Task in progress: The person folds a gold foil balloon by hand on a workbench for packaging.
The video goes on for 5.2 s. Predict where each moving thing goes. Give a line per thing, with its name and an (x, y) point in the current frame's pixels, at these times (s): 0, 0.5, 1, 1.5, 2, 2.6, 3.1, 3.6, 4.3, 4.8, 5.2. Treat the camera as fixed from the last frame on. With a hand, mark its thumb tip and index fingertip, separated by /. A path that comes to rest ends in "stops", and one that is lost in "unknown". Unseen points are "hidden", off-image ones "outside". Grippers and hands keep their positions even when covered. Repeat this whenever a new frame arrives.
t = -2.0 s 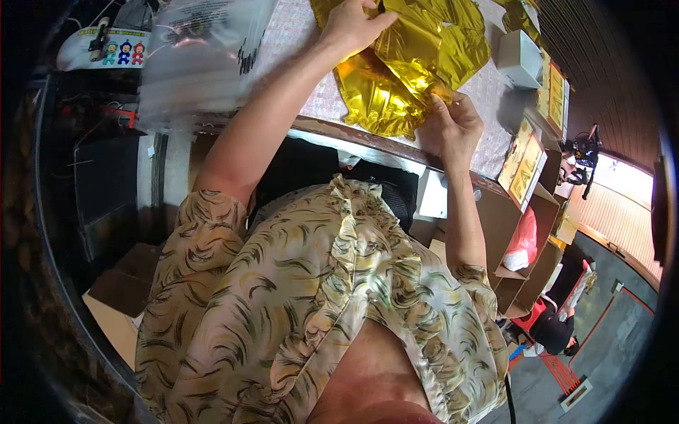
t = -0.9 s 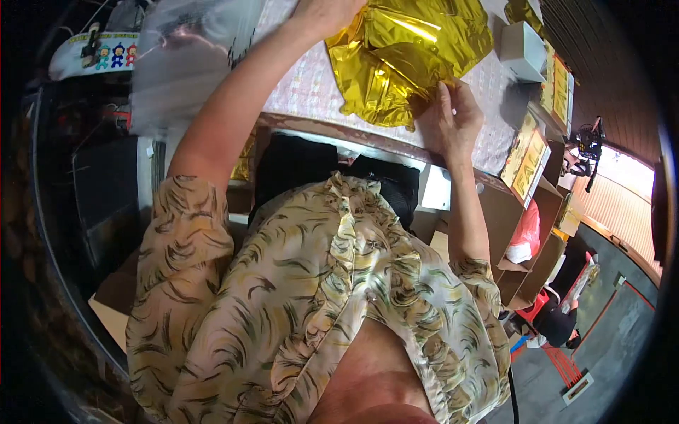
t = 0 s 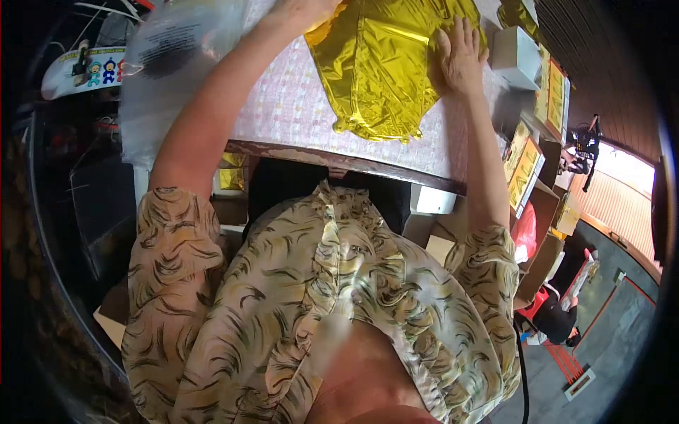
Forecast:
large gold foil balloon: (387, 61) (393, 48) (396, 48) (399, 48) (403, 46) (395, 42) (393, 43) (394, 46) (384, 42) (383, 60) (383, 60)
right hand: (436, 37)/(454, 15) (370, 88)/(385, 54) unknown

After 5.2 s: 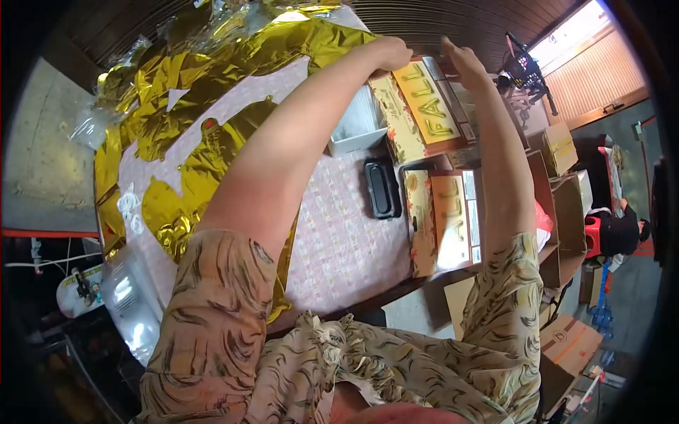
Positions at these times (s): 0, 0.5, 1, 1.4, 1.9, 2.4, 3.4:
narrow gold foil balloon: (355, 45) (416, 42) (413, 46) (382, 36) (354, 34) (346, 48) (164, 8)
left hand: (407, 55)/(405, 56) (412, 52)/(408, 49) (406, 45)/(400, 40) (381, 31)/(369, 24) (356, 13)/(362, 5) outside unknown
right hand: (439, 40)/(440, 58) (424, 34)/(427, 38) (424, 33)/(430, 39) (421, 23)/(424, 21) (400, 9)/(401, 15) (417, 38)/(427, 34) (326, 68)/(325, 62)

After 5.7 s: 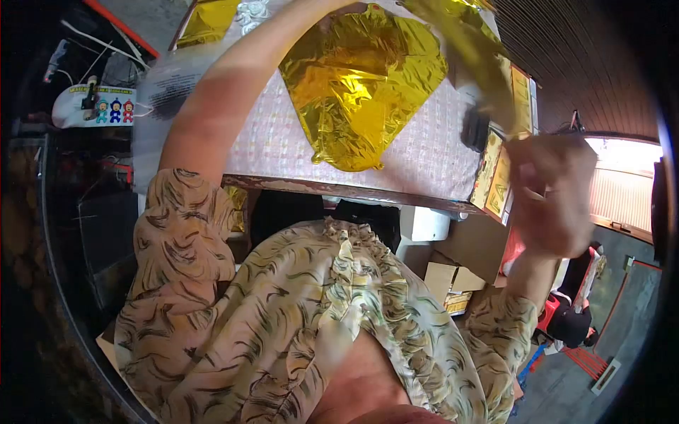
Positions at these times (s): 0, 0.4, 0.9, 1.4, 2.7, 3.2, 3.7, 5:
narrow gold foil balloon: hidden (364, 91) (354, 94) (345, 97) (341, 103) (340, 104) (340, 106) (343, 109)

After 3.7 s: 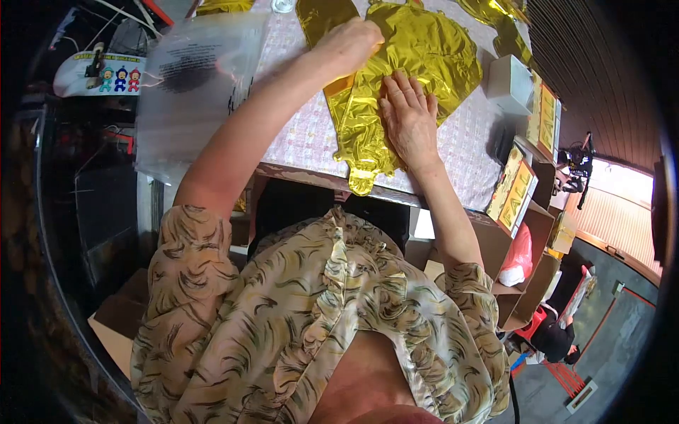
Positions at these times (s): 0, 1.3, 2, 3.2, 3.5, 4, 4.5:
left hand: (372, 48)/(376, 41) (381, 49)/(384, 34) (337, 38)/(314, 51) (357, 39)/(363, 31) (350, 35)/(353, 28) (330, 47)/(301, 33) (363, 69)/(350, 41)

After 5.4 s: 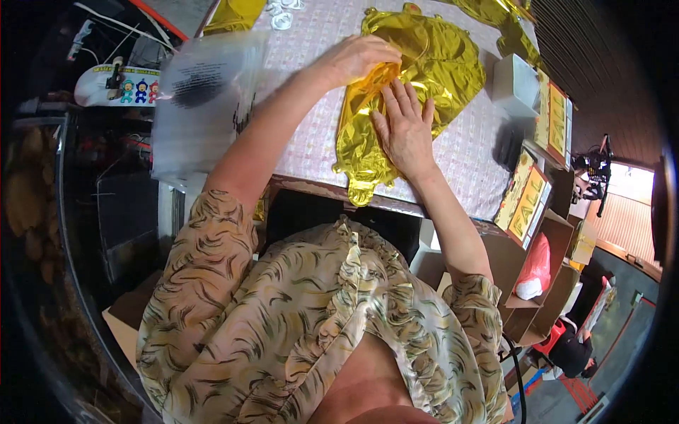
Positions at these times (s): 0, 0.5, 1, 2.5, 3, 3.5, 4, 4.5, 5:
left hand: (383, 62)/(397, 57) (381, 48)/(394, 43) (385, 56)/(389, 45) (384, 56)/(392, 43) (376, 19)/(385, 14) (391, 28)/(408, 22) (379, 26)/(387, 22) (372, 24)/(384, 24) (363, 22)/(383, 22)
right hand: (376, 114)/(387, 87) (375, 115)/(387, 86) (387, 107)/(396, 78) (356, 146)/(346, 107) (354, 152)/(345, 111) (353, 152)/(345, 110) (352, 153)/(346, 110) (437, 85)/(447, 68) (438, 87)/(450, 71)

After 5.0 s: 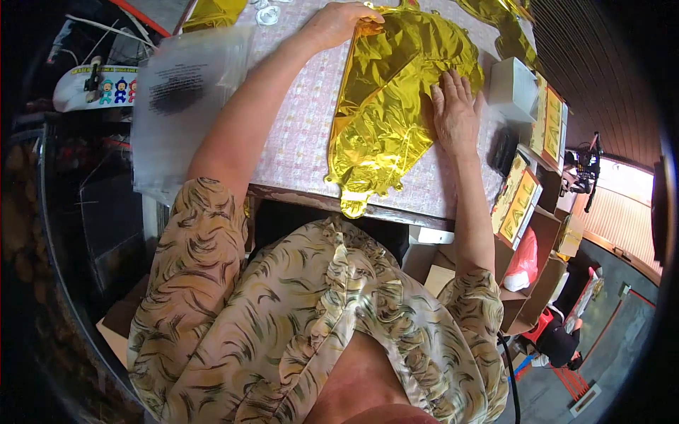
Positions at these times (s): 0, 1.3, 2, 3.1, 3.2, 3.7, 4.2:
large gold foil balloon: (395, 95) (398, 100) (397, 102) (395, 108) stops
left hand: (357, 17)/(380, 17) (394, 33)/(405, 29) (407, 45)/(410, 40) (408, 54)/(413, 45) (408, 55)/(414, 43) (408, 55)/(408, 43) (411, 56)/(403, 36)
right hand: (435, 89)/(448, 73) (371, 93)/(379, 61) (416, 73)/(423, 53) (460, 4)/outside (455, 39)/(446, 25) (436, 62)/(422, 43) (434, 63)/(423, 44)

